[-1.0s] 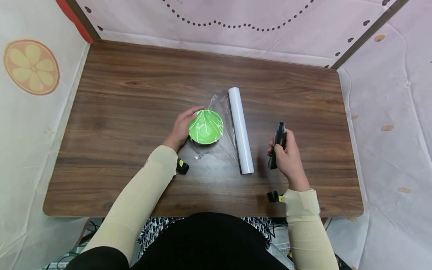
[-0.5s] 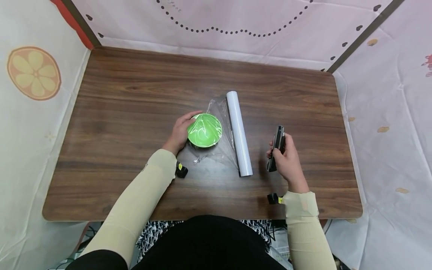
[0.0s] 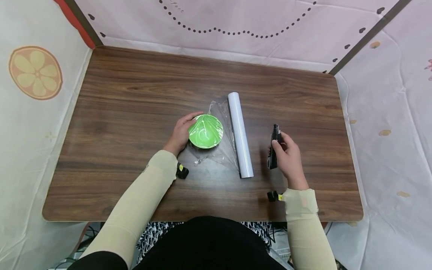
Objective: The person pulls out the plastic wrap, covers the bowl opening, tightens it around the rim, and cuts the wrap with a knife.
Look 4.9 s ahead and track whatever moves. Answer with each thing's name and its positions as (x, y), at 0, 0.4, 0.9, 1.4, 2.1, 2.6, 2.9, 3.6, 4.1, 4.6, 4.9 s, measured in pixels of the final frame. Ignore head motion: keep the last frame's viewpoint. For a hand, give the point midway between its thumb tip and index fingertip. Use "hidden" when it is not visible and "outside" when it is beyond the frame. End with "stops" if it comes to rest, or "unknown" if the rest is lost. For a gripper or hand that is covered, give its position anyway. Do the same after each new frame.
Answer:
left hand: (191, 117) (191, 117) (191, 117) (192, 117) (191, 117) (191, 117) (192, 117) (188, 107) (218, 115) (213, 120) (207, 117)
right hand: (265, 135) (265, 134) (270, 130) (271, 131) (269, 132) (269, 132) (267, 129) (235, 138) (211, 135) stops

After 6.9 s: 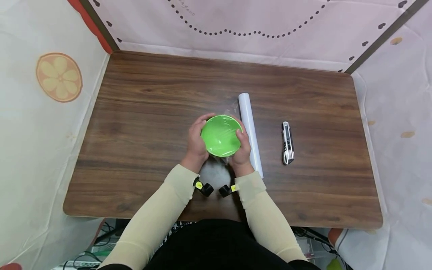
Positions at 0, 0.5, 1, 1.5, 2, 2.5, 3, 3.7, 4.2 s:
green bowl: (221, 136) (226, 139) (225, 142) (220, 136) (219, 151) (223, 150) (225, 129) (222, 131) (207, 142)
clear plastic wrap sheet: (222, 137) (226, 140) (225, 143) (220, 137) (219, 153) (222, 152) (225, 129) (222, 131) (206, 142)
left hand: (202, 118) (210, 123) (208, 128) (205, 123) (214, 130) (213, 115) (216, 121) (197, 115) (188, 114)
right hand: (225, 123) (230, 126) (229, 125) (236, 119) (210, 133) (223, 135) (226, 125) (231, 124) (222, 119)

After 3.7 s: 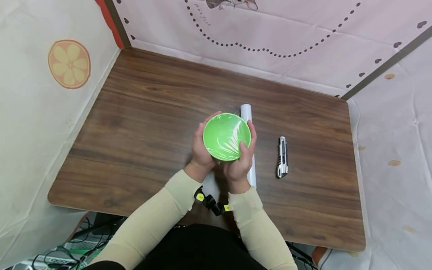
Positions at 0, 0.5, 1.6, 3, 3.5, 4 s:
green bowl: (227, 137) (212, 145) (219, 136) (217, 134) stops
clear plastic wrap sheet: (227, 137) (212, 145) (219, 136) (217, 134) stops
left hand: (205, 119) (197, 117) (197, 120) stops
right hand: (236, 131) (229, 126) (229, 124) (224, 128) (222, 127) (221, 129)

